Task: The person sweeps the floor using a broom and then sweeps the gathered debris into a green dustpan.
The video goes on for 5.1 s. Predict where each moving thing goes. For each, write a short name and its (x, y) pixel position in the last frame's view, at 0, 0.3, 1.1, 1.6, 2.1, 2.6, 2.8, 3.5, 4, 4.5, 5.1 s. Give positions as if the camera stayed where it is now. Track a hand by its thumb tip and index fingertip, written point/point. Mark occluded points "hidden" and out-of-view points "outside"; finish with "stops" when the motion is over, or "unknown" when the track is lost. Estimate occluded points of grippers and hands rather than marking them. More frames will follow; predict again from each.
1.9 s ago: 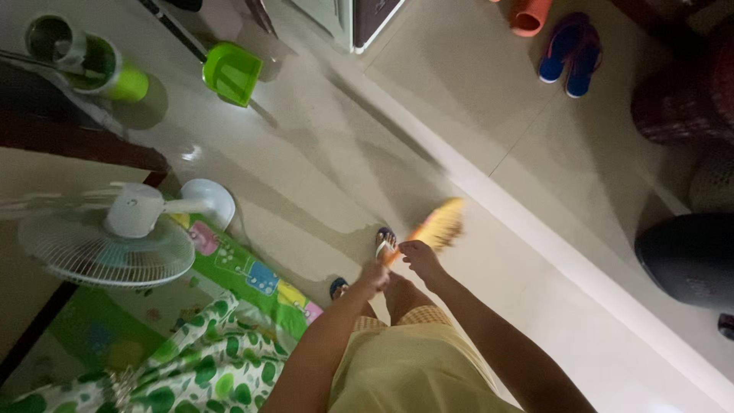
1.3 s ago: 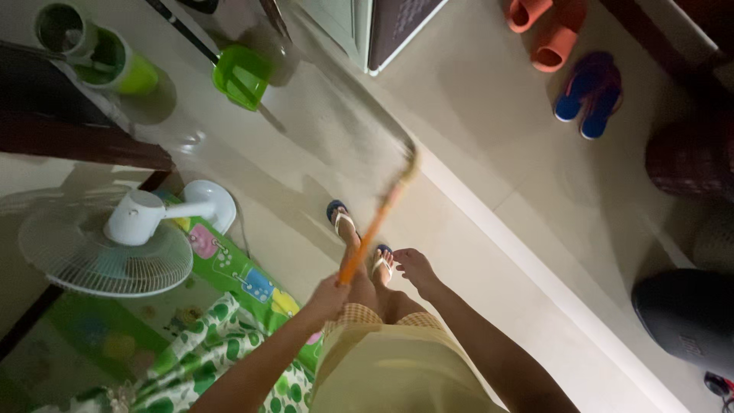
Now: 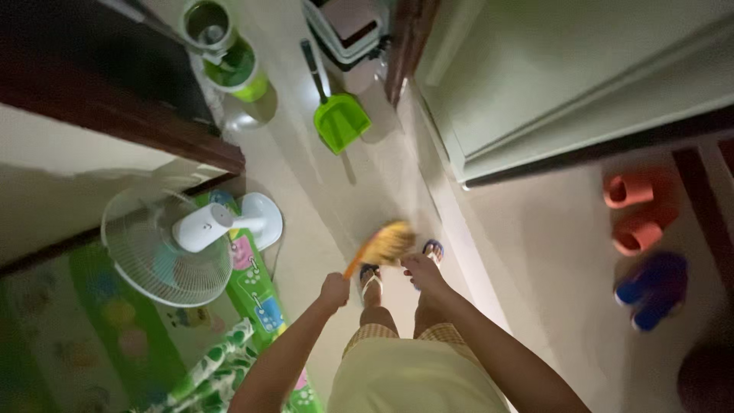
straw broom with orange handle: (373, 245) (362, 192) (361, 150) (247, 122) (231, 123) (206, 103) (229, 98) (281, 114) (342, 75) (365, 98) (335, 127)
green dustpan with black handle: (338, 117) (338, 117) (338, 117) (338, 117) (282, 64) (277, 55) (279, 58) (323, 108) (367, 147) (381, 150) (394, 179)
left hand: (344, 281)/(345, 279) (370, 249)/(370, 246) (366, 211)/(373, 211) (294, 156)/(299, 161) (292, 142)/(296, 141) (275, 122)/(277, 132) (273, 128)/(282, 133) (282, 174)/(288, 177) (325, 149)/(317, 132) (329, 191)/(326, 169) (325, 222)/(314, 207)
right hand: (405, 261)/(403, 264) (421, 238)/(419, 241) (407, 187)/(405, 190) (328, 123)/(325, 127) (293, 60)/(285, 48) (281, 29)/(293, 30) (294, 37)/(299, 37) (369, 114)/(383, 114) (405, 165)/(419, 169) (417, 178)/(430, 182) (428, 199)/(440, 201)

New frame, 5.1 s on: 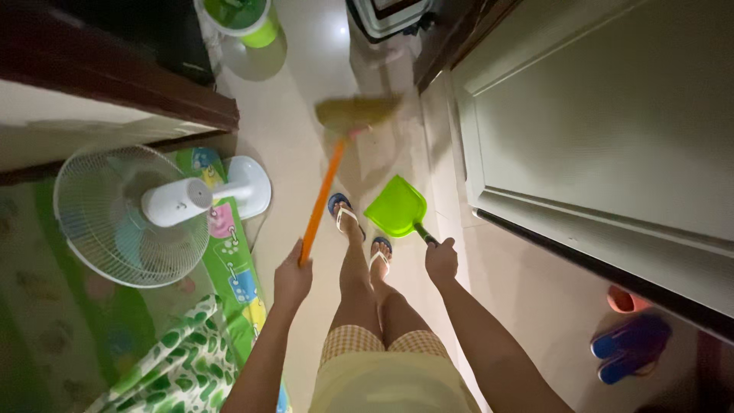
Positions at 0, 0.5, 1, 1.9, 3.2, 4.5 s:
straw broom with orange handle: (342, 146) (346, 195) (348, 219) (364, 312) (398, 298) (399, 406)
green dustpan with black handle: (398, 209) (392, 214) (389, 216) (395, 260) (395, 306) (400, 350)
left hand: (309, 261)/(300, 239) (322, 265)/(318, 252) (304, 327)/(298, 304) (303, 392)/(303, 372) (360, 364)/(357, 351) outside
right hand: (430, 243)/(444, 247) (427, 256)/(434, 256) (423, 271)/(419, 268) (407, 335)/(415, 343) (409, 404)/(411, 407) outside

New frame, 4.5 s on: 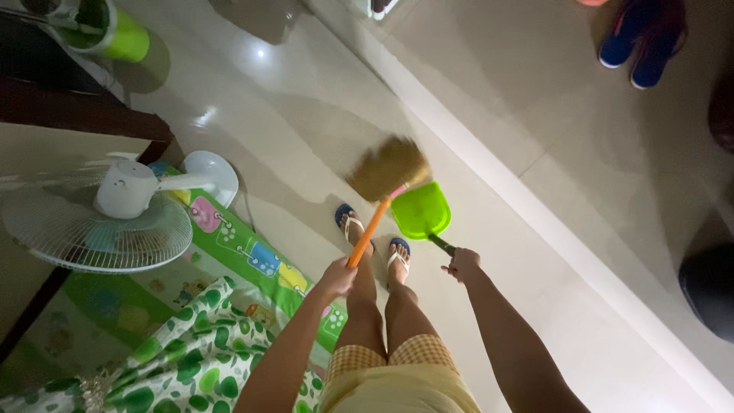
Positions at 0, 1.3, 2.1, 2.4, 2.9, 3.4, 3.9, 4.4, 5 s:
straw broom with orange handle: (385, 201) (352, 222) (396, 278) (374, 251) (460, 255) (311, 154) (290, 217) (242, 115) (264, 89)
green dustpan with black handle: (422, 213) (424, 226) (433, 232) (464, 240) (453, 188) (392, 151) (305, 112) (281, 85) outside
left hand: (356, 271)/(356, 267) (339, 334)/(341, 328) (376, 317)/(374, 318) (361, 346)/(359, 349) (416, 285)/(413, 291) (303, 229)/(302, 239) (267, 279)/(264, 277) (251, 221)/(256, 219) (258, 121)/(259, 122)
right hand: (447, 269)/(455, 272) (454, 292)/(451, 294) (431, 337)/(426, 333) (438, 352)/(431, 343) (434, 315)/(427, 305) (389, 278)/(386, 271) (335, 226)/(337, 225) (328, 179)/(327, 185) (239, 83)/(239, 93)

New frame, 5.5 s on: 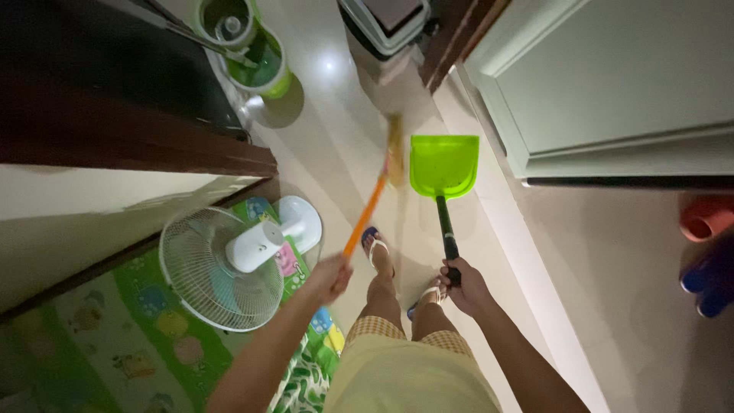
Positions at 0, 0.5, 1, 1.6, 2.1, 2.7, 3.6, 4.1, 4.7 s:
straw broom with orange handle: (382, 181) (350, 162) (389, 71) (326, 62) (404, 126) (408, 120) (309, 120) (320, 41) outside
green dustpan with black handle: (444, 169) (423, 170) (418, 141) (415, 132) (425, 134) (434, 146) (363, 60) outside outside
left hand: (344, 254)/(343, 266) (333, 233)/(333, 228) (371, 156)/(363, 139) (347, 161)/(332, 152) (385, 207)/(376, 203) (390, 180)/(387, 179) (307, 170)/(301, 172) (313, 93)/(314, 92) (280, 2)/(281, 0)
right hand: (452, 261)/(446, 263) (444, 229)/(444, 235) (449, 173)/(452, 177) (451, 156)/(449, 158) (457, 158)/(455, 160) (466, 172)/(461, 173) (426, 151)/(415, 160) (401, 51)/(386, 55) outside

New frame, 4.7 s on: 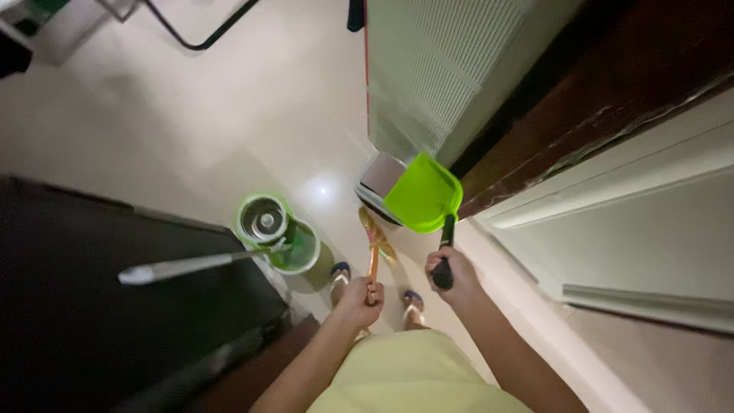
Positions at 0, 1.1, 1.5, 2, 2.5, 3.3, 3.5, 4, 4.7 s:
straw broom with orange handle: (374, 245) (339, 208) (325, 207) (332, 212) (326, 210) (273, 136) (279, 117) (316, 91) (344, 85)
green dustpan with black handle: (425, 195) (403, 166) (398, 165) (396, 167) (385, 158) (310, 92) (313, 82) (342, 109) (352, 85)
left hand: (372, 281)/(373, 280) (327, 231)/(327, 231) (321, 232)/(319, 233) (325, 237)/(322, 236) (315, 237)/(317, 235) (278, 164)/(280, 163) (294, 143)/(292, 142) (336, 106)/(340, 109) (390, 81)/(397, 82)
right hand: (437, 253)/(442, 253) (347, 223)/(348, 229) (342, 235)/(354, 241) (338, 237)/(352, 242) (361, 223)/(364, 227) (352, 117)/(354, 120) (353, 100)/(354, 104) (365, 104)/(364, 109) (398, 91)/(398, 88)

